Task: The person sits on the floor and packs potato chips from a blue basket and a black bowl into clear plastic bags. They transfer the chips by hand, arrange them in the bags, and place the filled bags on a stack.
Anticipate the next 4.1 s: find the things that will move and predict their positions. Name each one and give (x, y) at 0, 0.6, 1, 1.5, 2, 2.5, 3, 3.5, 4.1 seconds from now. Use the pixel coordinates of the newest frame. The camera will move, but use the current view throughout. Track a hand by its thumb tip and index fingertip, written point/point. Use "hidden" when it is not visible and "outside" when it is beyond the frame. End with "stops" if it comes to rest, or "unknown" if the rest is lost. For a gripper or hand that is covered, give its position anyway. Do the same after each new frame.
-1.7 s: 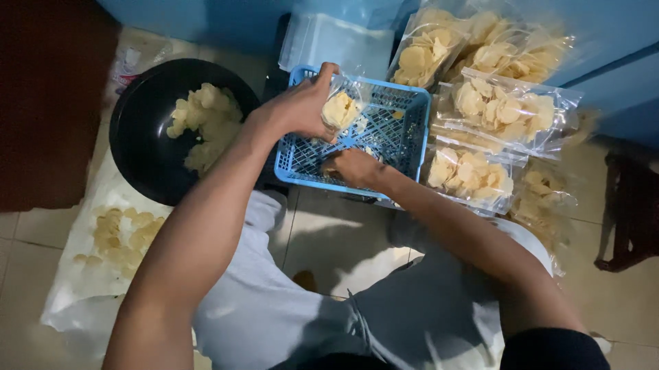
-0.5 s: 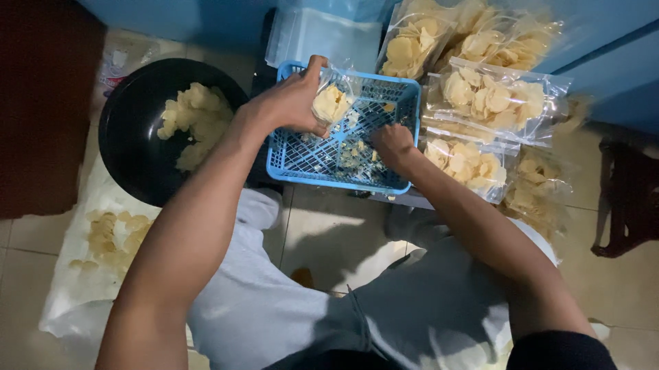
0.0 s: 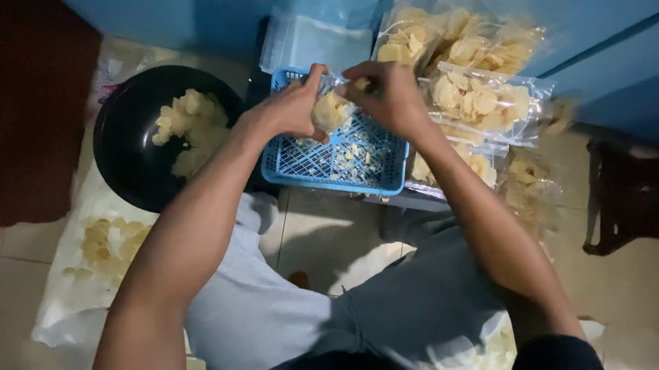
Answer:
clear plastic bag of chips: (332, 108) (251, 43) (157, 61) (18, 79) (111, 79) (130, 72) (285, 77) (340, 100) (323, 101)
small handful of potato chips: hidden hidden hidden hidden hidden (198, 181) (336, 77) hidden hidden
left hand: (326, 148)/(326, 76) (271, 63)/outside (217, 83)/(105, 21) (66, 82)/outside (141, 114)/(56, 44) (159, 104)/(79, 37) (298, 109)/(265, 32) (337, 134)/(333, 67) (330, 138)/(313, 66)
right hand: (340, 91)/(343, 76) (373, 71)/(375, 73) (189, 109)/(174, 71) (166, 130)/(169, 123) (168, 159)/(179, 149) (189, 160)/(202, 158) (325, 74)/(335, 76) (354, 76)/(361, 68) (335, 71)/(330, 49)

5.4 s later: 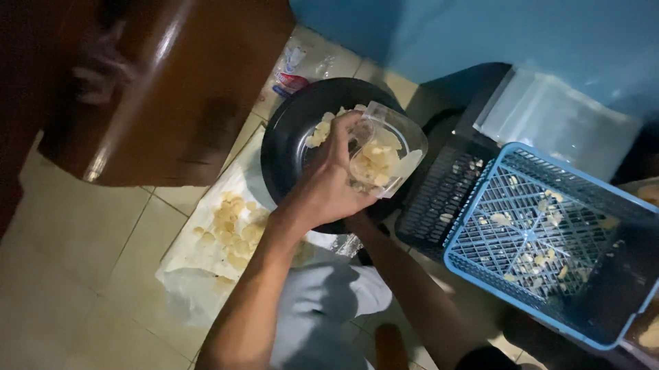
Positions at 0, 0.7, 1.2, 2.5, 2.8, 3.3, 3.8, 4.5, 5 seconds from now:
clear plastic bag of chips: (383, 156) (325, 144) (358, 162) outside outside outside outside outside outside
left hand: (379, 192)/(363, 118) (340, 177)/(297, 119) (365, 183)/(346, 121) outside outside outside outside outside outside
right hand: (324, 177)/(337, 169) (393, 140)/(397, 131) (375, 151)/(366, 140) outside outside outside outside outside outside

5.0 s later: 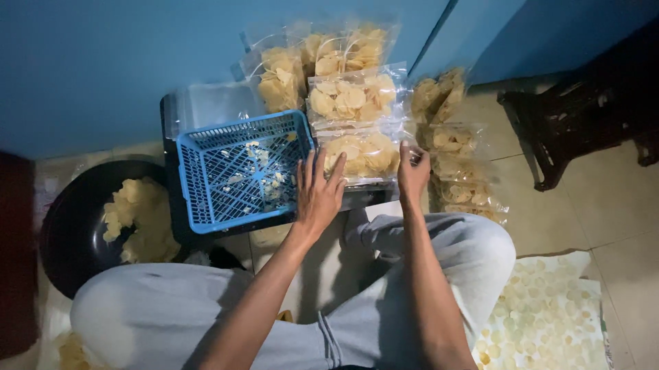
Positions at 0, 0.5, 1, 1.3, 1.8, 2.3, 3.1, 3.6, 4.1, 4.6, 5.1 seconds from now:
double handful of potato chips: hidden hidden hidden hidden hidden hidden (108, 358) (108, 358) (108, 358) (108, 358) (120, 351)
left hand: (343, 182)/(344, 155) (338, 181)/(340, 159) (347, 180)/(341, 153) (346, 181)/(339, 151) (220, 207)/(167, 206) (71, 323)/(42, 316) (138, 244)/(113, 247) (109, 220)/(119, 218) (113, 332)/(84, 345) (96, 328)/(61, 346) (83, 365)/outside
right hand: (403, 142)/(413, 148) (397, 143)/(412, 143) (396, 140)/(417, 139) (389, 142)/(420, 134) (380, 149)/(409, 138) (291, 201)/(301, 190) (118, 238)/(119, 226) (161, 210)/(157, 201) (135, 253)/(120, 234) (141, 343)/(132, 338) (147, 347)/(121, 325)

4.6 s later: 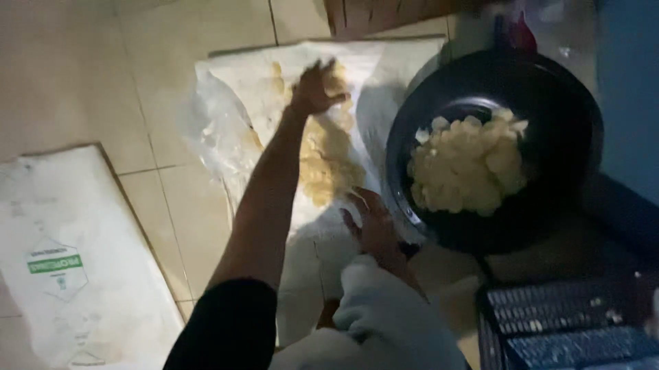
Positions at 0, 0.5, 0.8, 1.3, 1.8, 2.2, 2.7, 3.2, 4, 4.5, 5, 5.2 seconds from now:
double handful of potato chips: (327, 159) (330, 147) (329, 146) (319, 159) (320, 133) (334, 120) (578, 174) outside outside stops
double handful of potato chips: hidden hidden hidden hidden hidden hidden hidden hidden (554, 178) (497, 124) (505, 128) (516, 131)
left hand: (350, 97)/(334, 59) (310, 87)/(296, 59) (321, 107)/(311, 92) (293, 155)/(276, 142) (314, 149)/(310, 135) (327, 132)/(322, 115) (572, 223)/(576, 211) outside (573, 138)/(556, 127) (492, 135)/(497, 106) (494, 132)/(487, 126) (501, 140)/(495, 126)
right hand: (348, 206)/(352, 187) (333, 180)/(360, 148) (342, 154)/(368, 130) (323, 152)/(339, 125) (322, 144)/(331, 127) (348, 126)/(361, 112) (558, 196)/(566, 187) outside (616, 256)/(635, 256) (495, 136)/(507, 144) (500, 138)/(494, 138) (510, 140)/(504, 139)

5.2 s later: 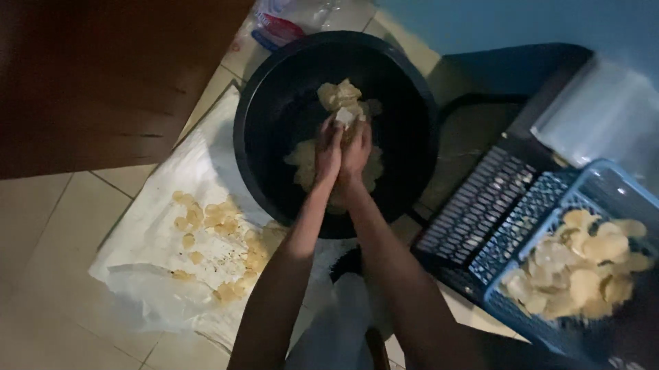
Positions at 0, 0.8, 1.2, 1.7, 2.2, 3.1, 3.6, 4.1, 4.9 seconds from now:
double handful of potato chips: (343, 105) outside (648, 273) hidden hidden hidden hidden hidden hidden
double handful of potato chips: hidden hidden hidden hidden (327, 164) (339, 138) (368, 99) outside hidden
left hand: (340, 120)/(331, 111) outside outside (585, 164)/(588, 146) (312, 141)/(300, 139) (342, 140)/(334, 145) (395, 121)/(381, 104) outside/(657, 246) outside
right hand: (341, 118)/(343, 116) (643, 270)/(622, 237) (628, 286)/(628, 276) (652, 317)/outside (343, 164)/(341, 171) (330, 161)/(342, 161) (361, 133)/(365, 136) outside outside

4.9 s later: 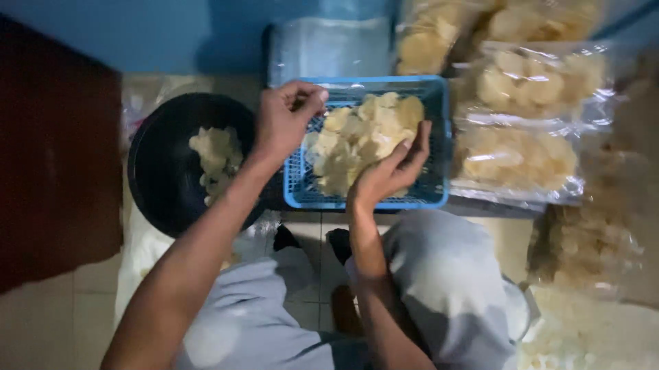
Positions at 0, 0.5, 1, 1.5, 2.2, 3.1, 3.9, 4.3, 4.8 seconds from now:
double handful of potato chips: hidden (201, 186) (240, 200) (238, 188) (211, 173) (414, 114) hidden hidden hidden
double handful of potato chips: hidden hidden hidden hidden hidden (221, 176) (221, 176) (246, 183) (253, 185)
left hand: (323, 92)/(324, 98) (182, 152)/(179, 143) (213, 161)/(208, 152) (227, 186)/(239, 191) (193, 175)/(208, 184) (413, 117)/(415, 104) (186, 162)/(182, 149) (217, 174)/(210, 159) (241, 191)/(242, 189)
right hand: (408, 143)/(419, 125) (212, 196)/(214, 178) (261, 202)/(272, 190) (261, 189)/(246, 187) (243, 179)/(251, 177) (409, 122)/(414, 108) (199, 164)/(198, 151) (255, 158)/(254, 144) (263, 190)/(254, 179)

